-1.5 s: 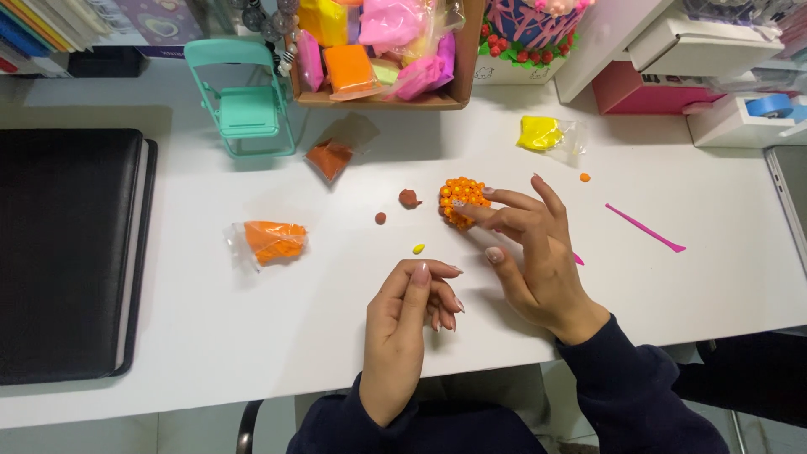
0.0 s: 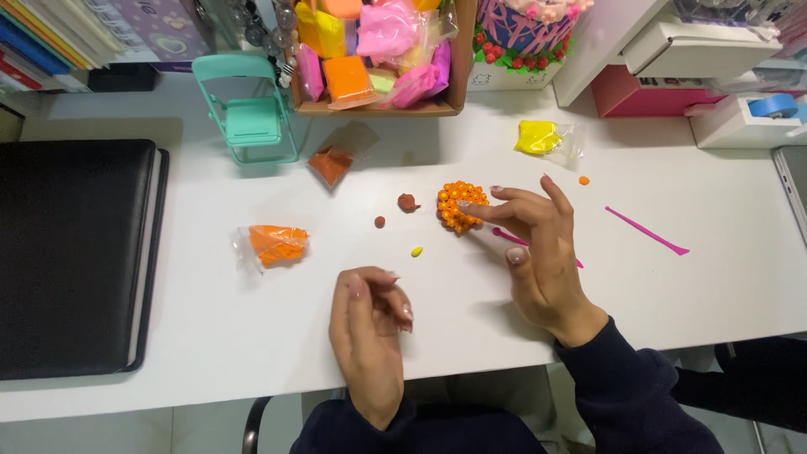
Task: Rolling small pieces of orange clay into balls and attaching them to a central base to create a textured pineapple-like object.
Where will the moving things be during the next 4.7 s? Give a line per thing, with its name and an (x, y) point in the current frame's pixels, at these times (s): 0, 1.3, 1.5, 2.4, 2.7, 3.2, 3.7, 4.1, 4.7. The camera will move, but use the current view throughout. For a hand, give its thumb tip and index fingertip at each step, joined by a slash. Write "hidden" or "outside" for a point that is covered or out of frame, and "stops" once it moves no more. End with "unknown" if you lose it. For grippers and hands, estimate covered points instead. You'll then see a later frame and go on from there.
plastic bag of orange clay: (272, 246) (302, 280) (302, 287) (296, 281) stops
small yellow clay piece: (417, 251) (417, 251) (417, 251) (437, 322) hidden hidden hidden (461, 331) (401, 261)
left hand: (355, 283)/(393, 284) (325, 339)/(299, 251) (315, 314)/(298, 261) (446, 333)/(445, 328) (465, 335)/(464, 341) (473, 342)/(473, 343) (470, 344)/(465, 354) (461, 335)/(463, 340) (405, 268)/(410, 259)
right hand: (516, 250)/(493, 206) (419, 330)/(413, 320) (419, 315)/(416, 303) (460, 329)/(454, 316) (473, 339)/(480, 325) (486, 346)/(489, 340) (482, 343)/(487, 339) (492, 326)/(491, 325) (483, 303)/(471, 269)

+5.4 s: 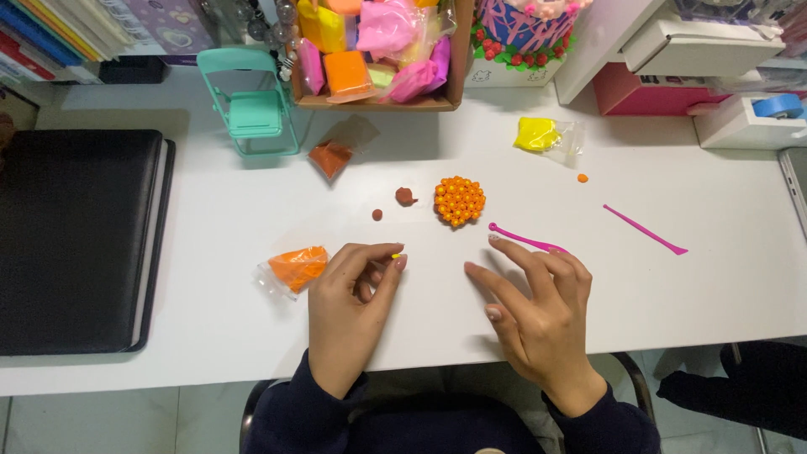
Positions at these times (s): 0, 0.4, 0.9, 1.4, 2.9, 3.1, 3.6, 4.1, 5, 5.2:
small yellow clay piece: (396, 256) (397, 258) (400, 259) (401, 260) (402, 260) (401, 260) (413, 264) stops
left hand: (399, 261)/(404, 252) (401, 261)/(403, 256) (402, 265)/(405, 255) (401, 264)/(404, 254) (401, 264)/(404, 255) (403, 263)/(405, 254) (407, 266)/(405, 246) (410, 265)/(409, 246) (496, 242)/(475, 168) (480, 242)/(425, 154)
right hand: (492, 309)/(469, 268) (547, 291)/(484, 262) (545, 235)/(481, 202) (515, 240)/(455, 212) (471, 264)/(449, 213) (473, 263)/(455, 203) (482, 271)/(460, 210) (477, 273)/(450, 217) (557, 259)/(552, 238) (553, 258)/(545, 239)

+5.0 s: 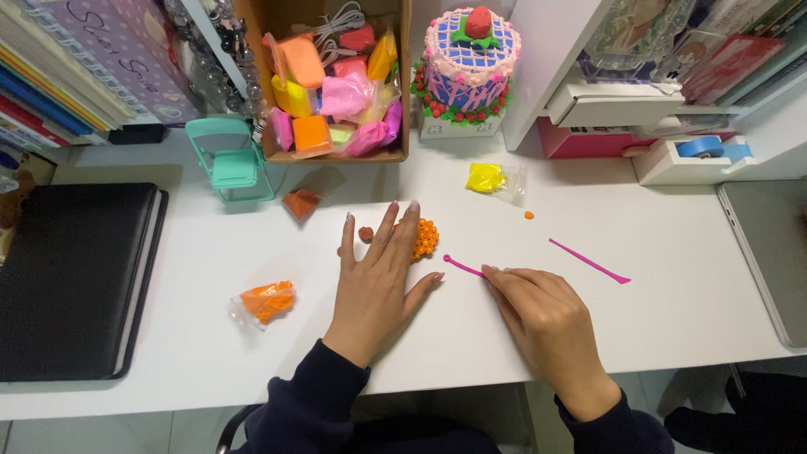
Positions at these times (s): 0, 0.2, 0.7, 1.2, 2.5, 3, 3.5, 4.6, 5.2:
orange beaded clay pineapple: (419, 238) (419, 238) (419, 238) (419, 238) (419, 238) (419, 238) (416, 245) (427, 249) (430, 251)
pink plastic sculpting knife: (480, 274) (480, 271) (492, 262) (526, 249) (471, 245) (465, 249) (465, 248) (488, 253) (489, 253)
left hand: (441, 274)/(417, 210) (422, 274)/(365, 200) (401, 280)/(368, 213) (405, 268)/(387, 211) (428, 274)/(404, 202) (430, 272)/(413, 204) (435, 264)/(428, 205) (438, 248)/(434, 232) (430, 244)/(428, 241)
right hand: (493, 288)/(487, 270) (494, 287)/(484, 270) (508, 276)/(494, 255) (521, 248)/(516, 242) (465, 239)/(468, 250) (460, 244)/(457, 247) (458, 241)/(456, 247) (486, 249)/(486, 254) (488, 250)/(486, 256)

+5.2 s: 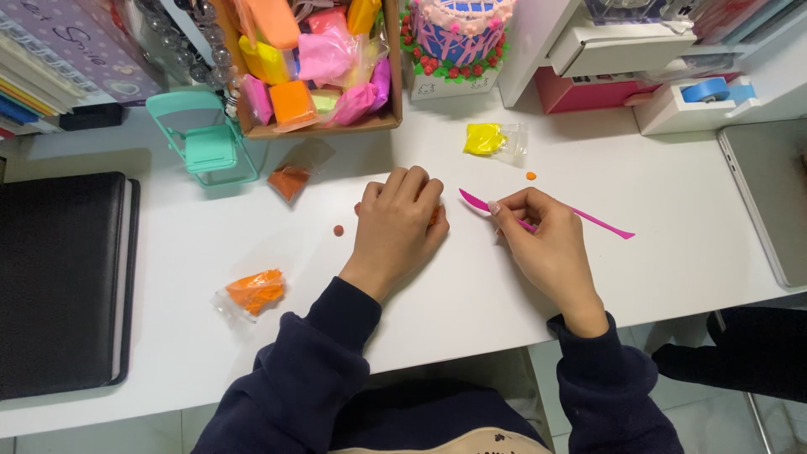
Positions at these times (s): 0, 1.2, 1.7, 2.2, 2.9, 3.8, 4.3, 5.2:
orange beaded clay pineapple: (432, 214) (357, 235) (404, 267) (433, 284) (456, 267) (448, 258) (467, 248) (451, 251)
left hand: (434, 207)/(432, 205) (311, 200)/(363, 187) (344, 227)/(408, 221) (382, 241)/(445, 236) (394, 251)/(438, 237) (427, 248)/(428, 227) (454, 242)/(433, 213) (379, 315)/(364, 279)
right hand: (496, 209)/(493, 215) (503, 217)/(505, 222) (489, 245)/(498, 208) (417, 326)/(445, 236) (442, 302)/(476, 212) (449, 294)/(476, 198) (460, 279)/(475, 206) (453, 286)/(482, 231)

